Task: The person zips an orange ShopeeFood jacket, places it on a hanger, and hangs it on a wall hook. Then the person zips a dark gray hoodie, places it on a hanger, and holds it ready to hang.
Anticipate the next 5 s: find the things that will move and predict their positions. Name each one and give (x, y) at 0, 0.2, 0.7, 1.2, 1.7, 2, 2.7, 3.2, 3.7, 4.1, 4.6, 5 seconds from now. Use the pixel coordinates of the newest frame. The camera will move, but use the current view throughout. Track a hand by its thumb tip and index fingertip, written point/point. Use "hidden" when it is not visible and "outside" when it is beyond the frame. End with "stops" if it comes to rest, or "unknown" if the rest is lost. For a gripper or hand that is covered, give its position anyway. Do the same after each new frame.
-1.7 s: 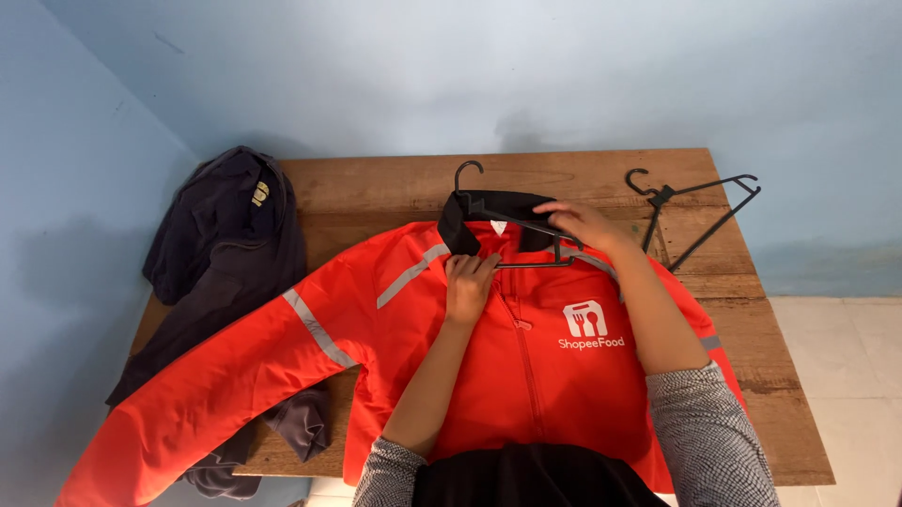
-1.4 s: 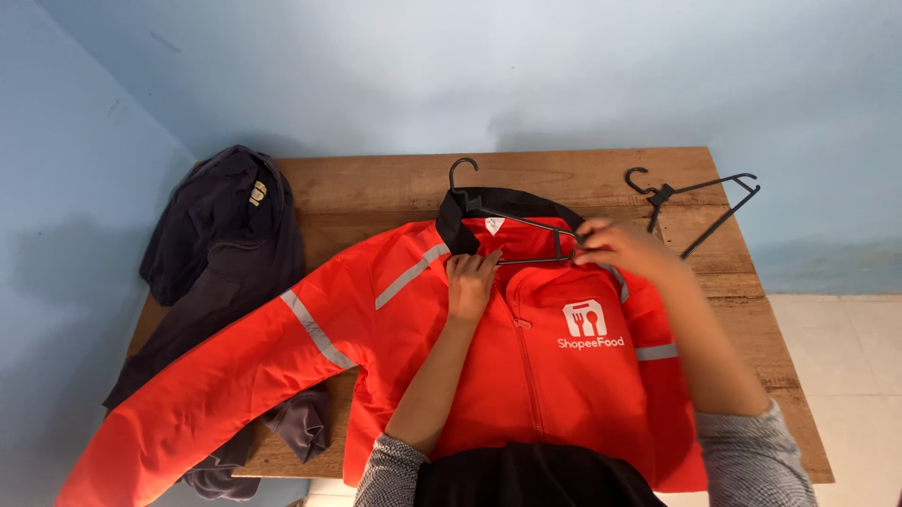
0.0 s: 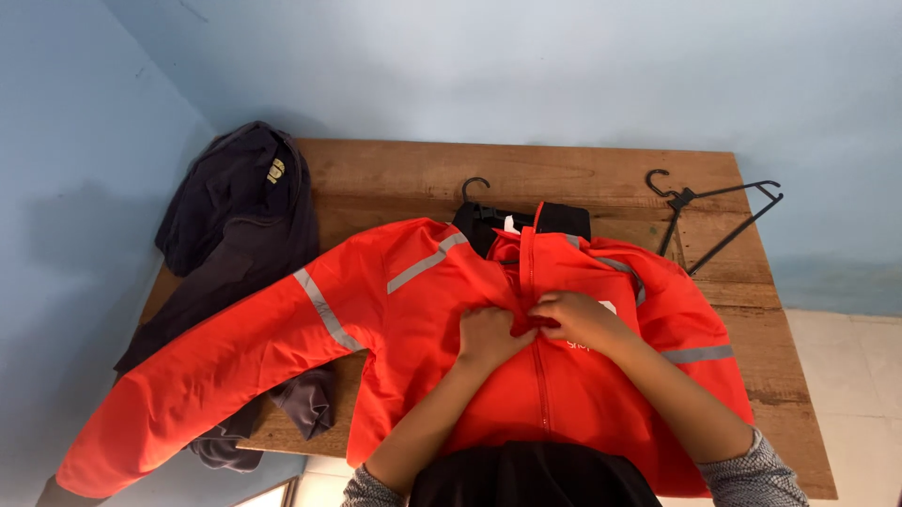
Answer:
orange ShopeeFood jacket: (528, 359) (532, 361) (530, 356) (530, 355) (528, 341) (526, 343) (518, 347) (520, 355) (515, 368) stops
black plastic hanger: (482, 213) (482, 213) (482, 213) (482, 213) (482, 213) (482, 213) (486, 215) (505, 221) (508, 236) (478, 249) stops
left hand: (534, 332)/(506, 332) (535, 338)/(504, 332) (539, 341)/(505, 327) (539, 344)/(506, 328) (465, 234)/(443, 209) (462, 246)/(440, 222) (446, 223)/(428, 210) (468, 251)/(450, 245) (463, 249)/(453, 251) (451, 259)/(450, 252) (457, 266)/(449, 261) (449, 263)/(446, 255)
right hand: (544, 333)/(531, 315) (540, 328)/(536, 320) (521, 226)/(525, 226) (516, 200)/(523, 196) (545, 203)/(530, 203) (526, 221)/(529, 217) (522, 224)/(519, 215) (523, 233)/(519, 216) (514, 244)/(512, 240) (492, 259)/(485, 248) (489, 260)/(483, 250) (589, 250)/(608, 254)

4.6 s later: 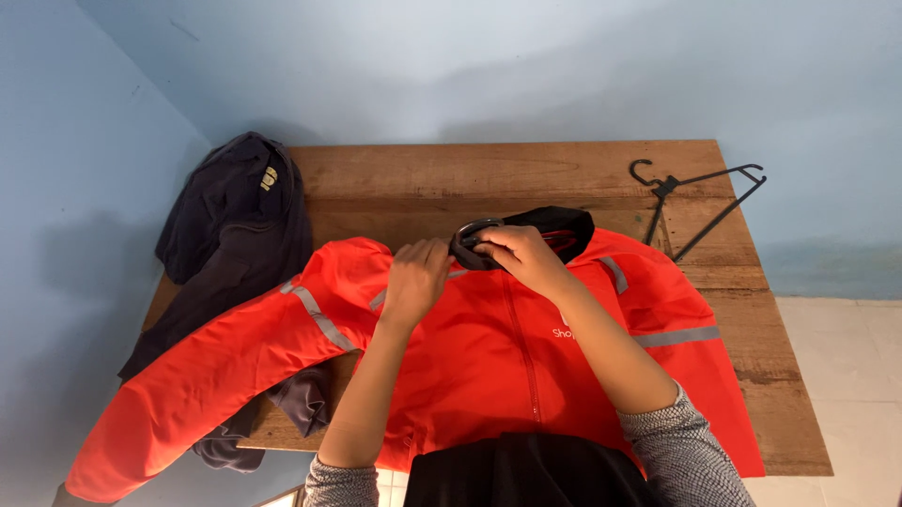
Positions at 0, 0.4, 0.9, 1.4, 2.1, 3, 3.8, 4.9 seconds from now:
orange ShopeeFood jacket: (510, 355) (513, 355) (513, 356) (515, 359) (520, 350) (550, 399) (549, 488) outside
black plastic hanger: (474, 239) (472, 234) (468, 241) (476, 233) (528, 186) (556, 199) (567, 288) outside
left hand: (452, 258)/(443, 253) (444, 256)/(441, 247) (442, 262)/(439, 256) (442, 255)/(442, 248) (435, 225)/(417, 229) (451, 263)/(424, 267) (420, 398)/(392, 390) outside
right hand: (482, 249)/(476, 241) (581, 236)/(601, 239) (578, 221)/(591, 224) (494, 247)/(502, 233) (592, 211)/(587, 177) (633, 238)/(666, 216) (716, 334)/(714, 329) outside

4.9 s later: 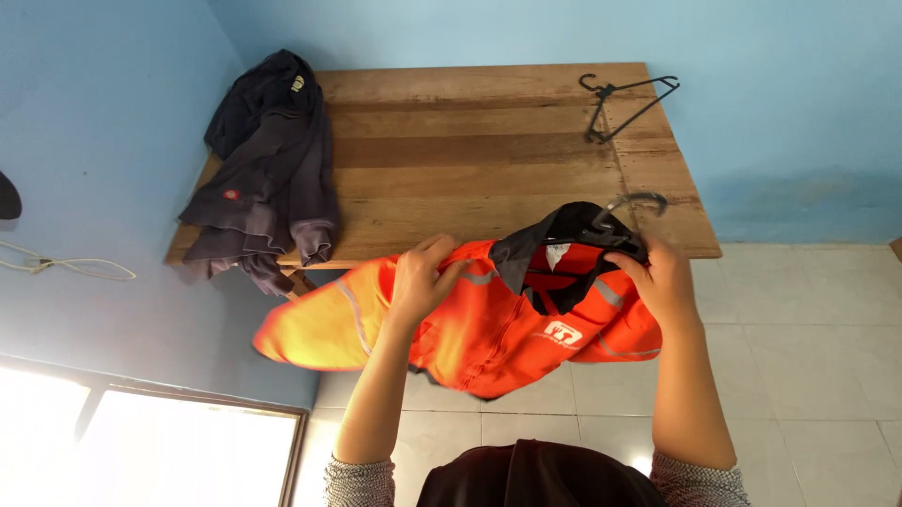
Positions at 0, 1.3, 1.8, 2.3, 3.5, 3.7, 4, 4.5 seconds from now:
orange ShopeeFood jacket: (507, 331) (565, 366) (550, 380) (570, 404) (492, 475) outside outside outside
black plastic hanger: (603, 232) (595, 260) (541, 281) (573, 309) (453, 404) (402, 453) outside outside
left hand: (466, 261)/(453, 252) (551, 288)/(526, 276) (507, 309)/(485, 302) (531, 330)/(508, 327) (404, 495)/(390, 499) outside outside outside
right hand: (607, 255)/(627, 253) (662, 295)/(677, 279) (680, 301)/(674, 303) (649, 344)/(650, 313) (522, 374)/(497, 374) (461, 400)/(449, 395) (397, 478)/(389, 473) outside

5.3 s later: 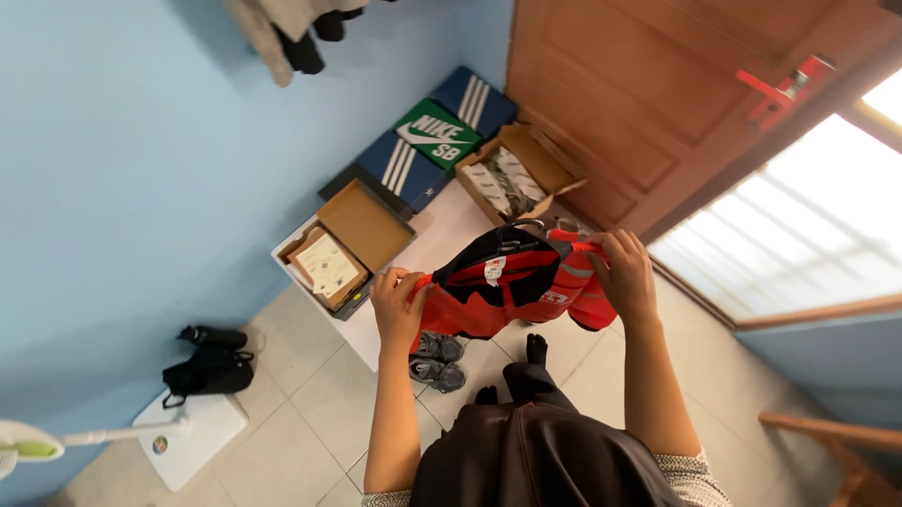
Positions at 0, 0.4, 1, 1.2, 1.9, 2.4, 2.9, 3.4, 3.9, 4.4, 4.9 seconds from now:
orange ShopeeFood jacket: (500, 310) (489, 332) (493, 342) (483, 350) (419, 384) (353, 395) (351, 375) (372, 253) (352, 197) (338, 188) (215, 57)
black plastic hanger: (513, 241) (479, 252) (467, 276) (451, 277) (358, 266) (264, 239) (125, 36) outside outside outside hidden
left hand: (436, 284)/(425, 279) (415, 312)/(403, 308) (408, 349)/(392, 348) (395, 356)/(379, 358) (262, 407)/(249, 412) (130, 451)/(111, 460) outside (56, 70)/(51, 87) outside outside (225, 80)/(136, 20)
right hand: (589, 253)/(594, 240) (559, 251)/(557, 238) (542, 252)/(542, 242) (531, 250)/(531, 240) (461, 231)/(465, 224) (404, 196)/(412, 189) (400, 46)/(409, 20) outside outside outside (230, 45)/outside

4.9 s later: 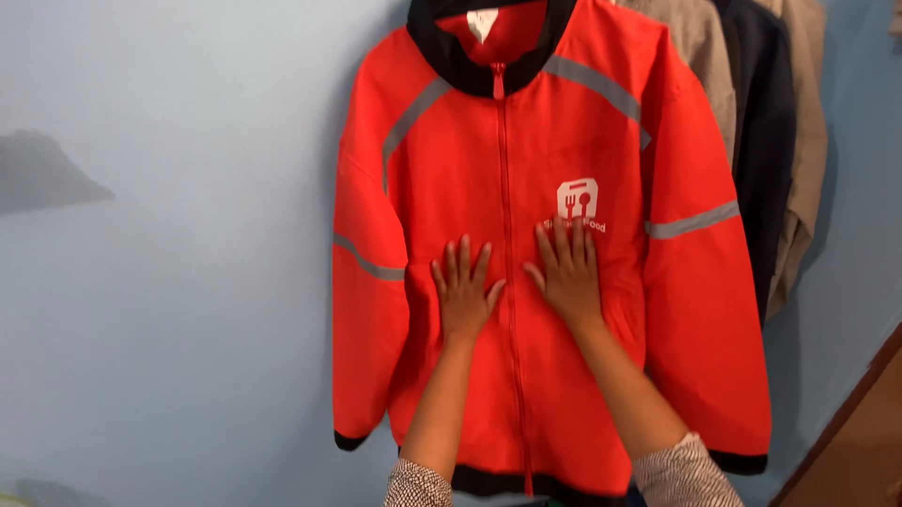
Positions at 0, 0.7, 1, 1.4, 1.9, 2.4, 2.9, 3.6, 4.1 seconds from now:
orange ShopeeFood jacket: (513, 268) (487, 276) (481, 288) (471, 276) (448, 290) (448, 294) (409, 250) (382, 227) (384, 235)
left hand: (507, 282)/(486, 243) (363, 288)/(322, 293) (364, 304)/(359, 298) (351, 298)/(321, 325) (260, 286)/(270, 300) (249, 298)/(258, 303) (300, 364)/(287, 354) (278, 424)/(276, 423) (297, 446)/(291, 443)
right hand: (524, 263)/(541, 222) (640, 293)/(644, 296) (637, 264)/(594, 266) (580, 265)/(555, 270) (577, 253)/(556, 249) (628, 244)/(624, 246) (537, 286)/(548, 278) (526, 349)/(524, 353) (513, 363)/(522, 357)

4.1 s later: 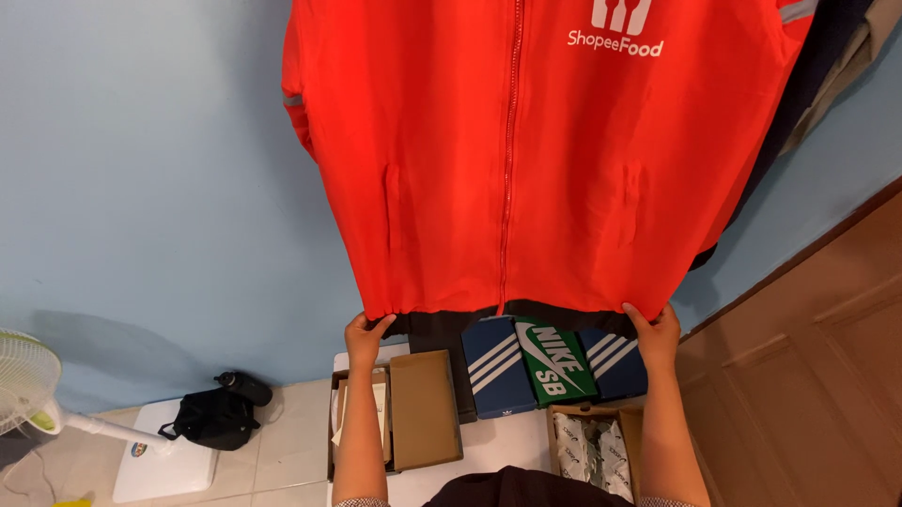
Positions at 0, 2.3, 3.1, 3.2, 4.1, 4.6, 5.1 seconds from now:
orange ShopeeFood jacket: (510, 120) (592, 167) (592, 167) hidden hidden hidden hidden
left hand: (393, 314)/(387, 310) (522, 426)/(522, 424) outside outside unknown
right hand: (625, 302)/(636, 297) outside unknown

